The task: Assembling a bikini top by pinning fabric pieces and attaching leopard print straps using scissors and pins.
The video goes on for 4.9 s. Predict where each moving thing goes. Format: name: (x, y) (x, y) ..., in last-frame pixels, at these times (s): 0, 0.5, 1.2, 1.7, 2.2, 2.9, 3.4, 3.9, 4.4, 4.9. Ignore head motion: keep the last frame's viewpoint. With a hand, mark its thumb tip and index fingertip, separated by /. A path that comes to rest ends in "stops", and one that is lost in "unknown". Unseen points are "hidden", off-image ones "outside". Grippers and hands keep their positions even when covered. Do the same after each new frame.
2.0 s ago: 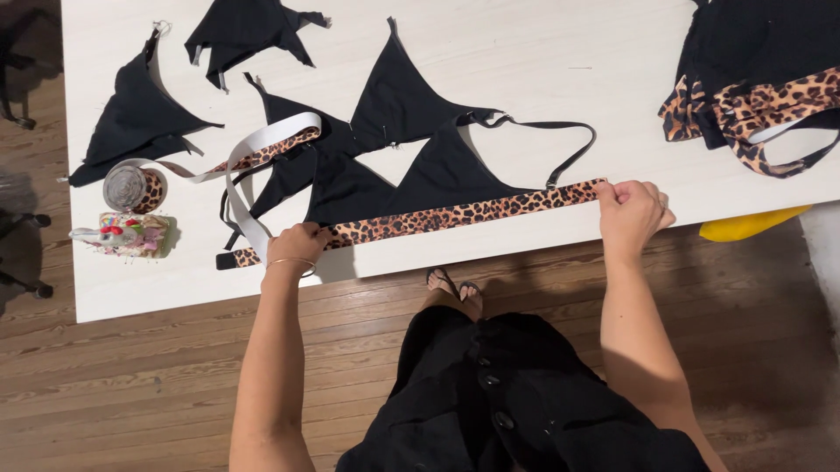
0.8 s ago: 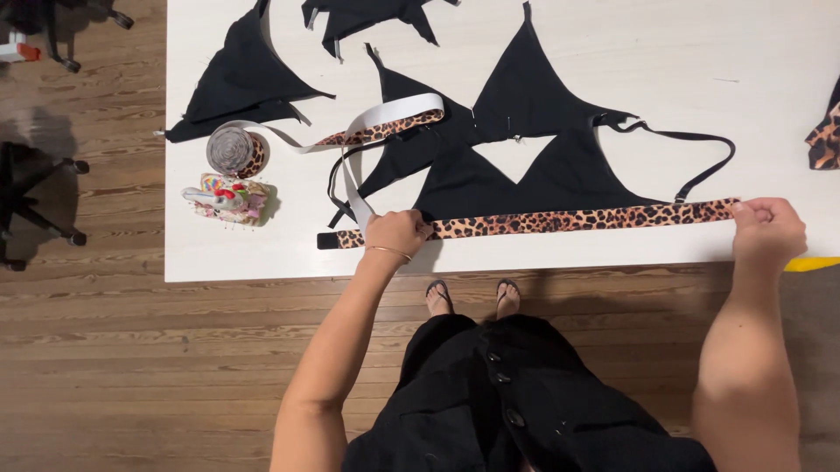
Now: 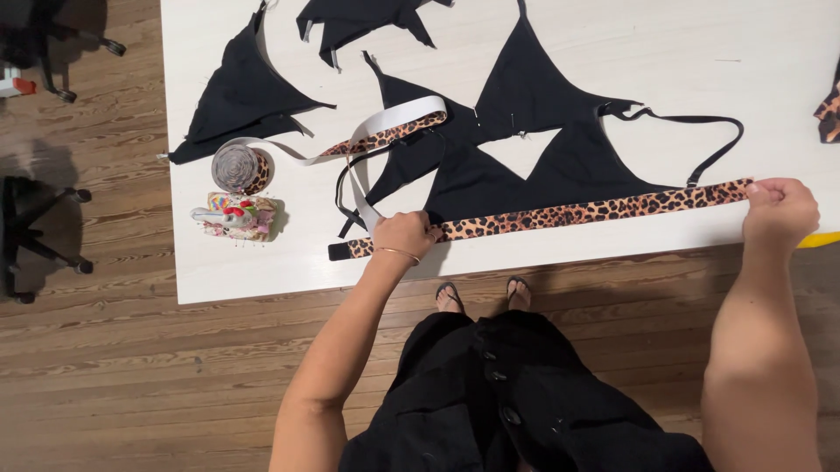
leopard print elastic strap: (521, 220) (523, 221) (509, 227) (507, 227) (503, 229) (508, 227) (496, 227) (478, 231) (498, 223) (493, 223)
left hand: (435, 229)/(423, 234) (442, 229)/(427, 232) (372, 245)/(366, 238) (340, 258)/(337, 255) (353, 264)/(345, 252) (351, 245)/(351, 243) (354, 247)/(352, 242) (373, 251)/(365, 221) (500, 263)/(485, 217) (491, 260)/(468, 219)
right hand: (755, 183)/(761, 183) (764, 183)/(727, 173) (468, 245)/(451, 243) (468, 242)/(453, 243) (466, 241)/(452, 243) (467, 241)/(454, 242) (424, 257)/(411, 250) (398, 282)/(393, 241) (515, 255)/(536, 210) (674, 230)/(697, 190)

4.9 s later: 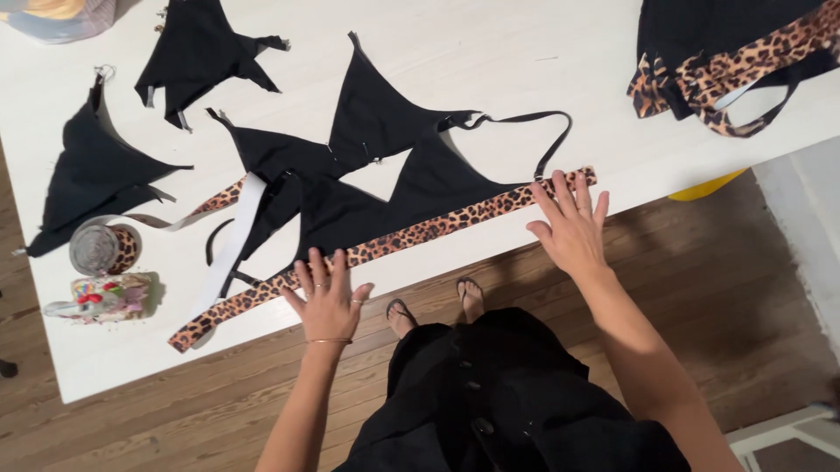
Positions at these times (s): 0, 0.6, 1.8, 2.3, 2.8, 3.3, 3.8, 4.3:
leopard print elastic strap: (361, 253) (364, 250) (336, 270) (470, 199) (470, 199) hidden hidden hidden
left hand: (371, 288)/(342, 253) (311, 277)/(267, 269) (226, 428)/(191, 413) (33, 419)/outside outside outside outside outside
right hand: (524, 225)/(534, 185) (535, 219)/(543, 181) (277, 297)/(268, 252) (52, 375)/(25, 333) outside outside outside outside

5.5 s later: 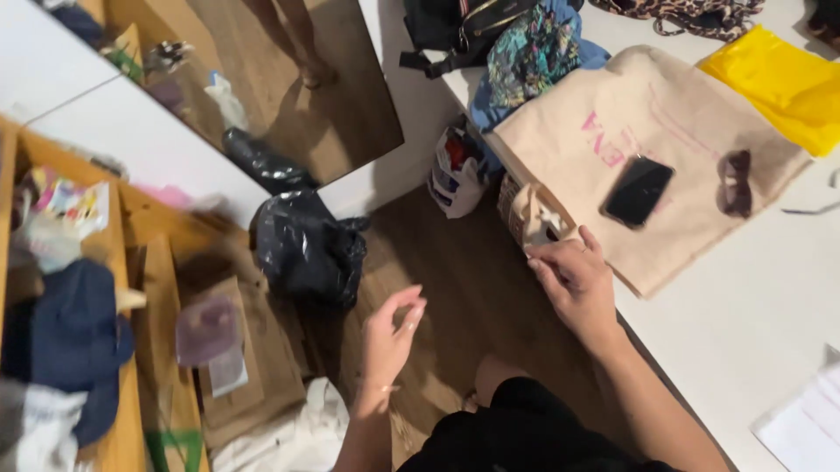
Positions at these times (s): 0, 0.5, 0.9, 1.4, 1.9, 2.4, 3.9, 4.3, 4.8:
small black zippered bag: (496, 18) (496, 18) outside (507, 1) (497, 33) (508, 24) (509, 40) (504, 31) (505, 25)
left hand: (418, 306)/(419, 290) (436, 80)/(439, 62) outside (434, 16)/(443, 9) (459, 45)/(461, 32) (487, 15)/(490, 10) (493, 36)/(492, 13) (497, 16)/(489, 6) (466, 23)/(501, 4)
right hand: (533, 264)/(530, 257) (483, 56)/(481, 53) (468, 5)/(463, 13) (456, 5)/(464, 16) outside (509, 28)/(498, 13) (496, 71)/(490, 44) (505, 51)/(501, 49) (503, 24)/(498, 25)

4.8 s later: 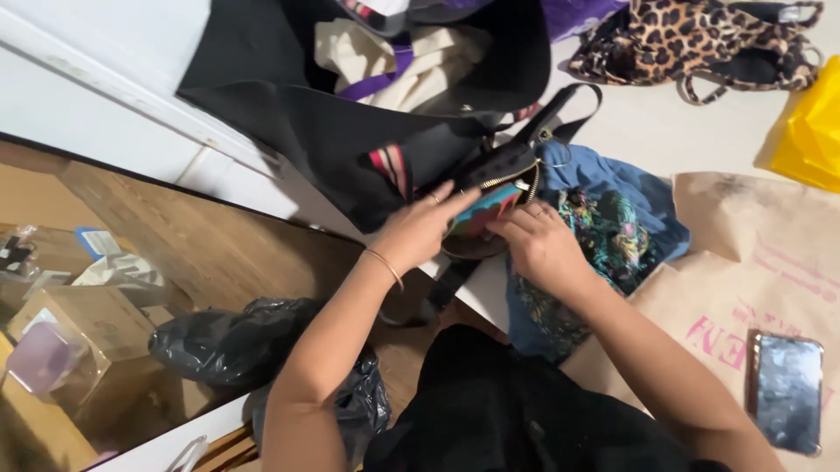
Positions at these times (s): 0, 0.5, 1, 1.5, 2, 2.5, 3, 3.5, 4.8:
multicolored wallet: (486, 206) (481, 215) (476, 223) (471, 231) (471, 231) (471, 231) (471, 231) (471, 231) hidden
left hand: (438, 230)/(479, 189) (423, 209)/(445, 177) (428, 219)/(449, 182) (438, 207)/(454, 166) (484, 162)/(514, 156) (475, 183)/(488, 167) (491, 182)/(506, 163) (498, 182)/(495, 181) (519, 147)/(514, 129)
right hand: (504, 233)/(492, 229) (465, 213)/(457, 203) (472, 204)/(465, 199) (482, 192)/(482, 194) (474, 186)/(476, 182) (506, 193)/(524, 155) (519, 157)/(518, 149) (519, 156)/(522, 151) (514, 219)/(512, 205)

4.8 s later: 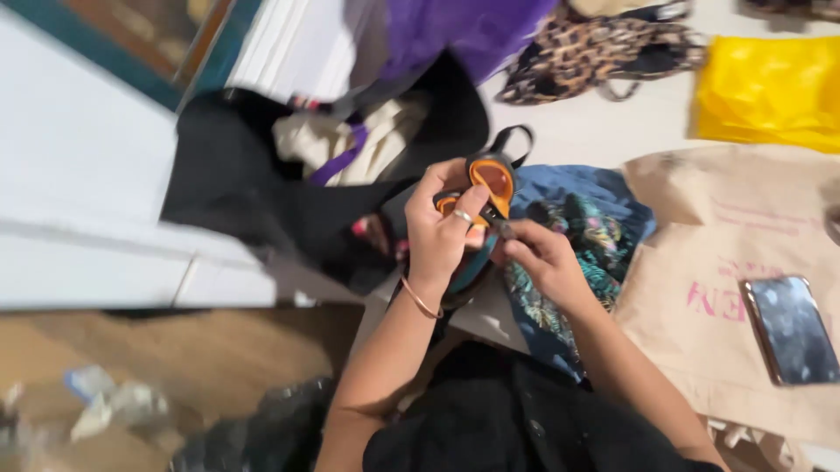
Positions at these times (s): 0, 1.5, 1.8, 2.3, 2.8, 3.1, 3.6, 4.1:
orange-handled scissors: (491, 210) outside hidden hidden hidden hidden hidden outside
left hand: (484, 187)/(476, 173) outside unknown
right hand: (499, 248)/(493, 236) outside outside unknown

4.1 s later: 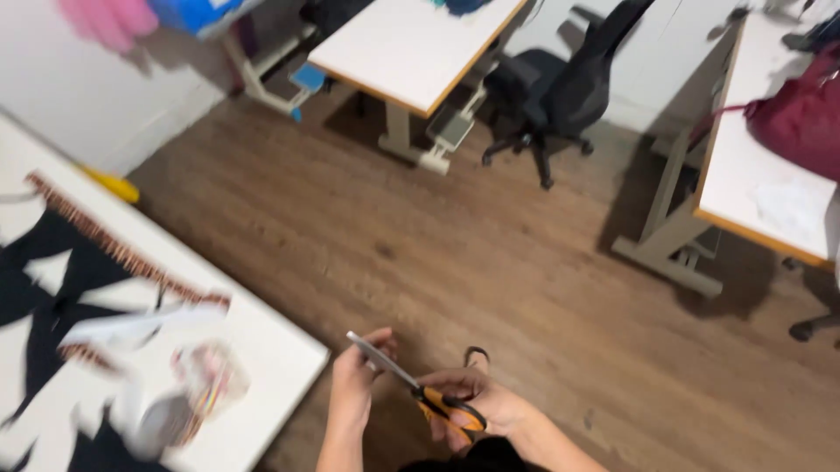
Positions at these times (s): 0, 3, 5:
orange-handled scissors: (417, 389) (2, 190) (35, 205)
left hand: (385, 355)/(389, 334) outside outside
right hand: (458, 417)/(416, 386) (55, 199)/(47, 226) (73, 215)/(69, 227)

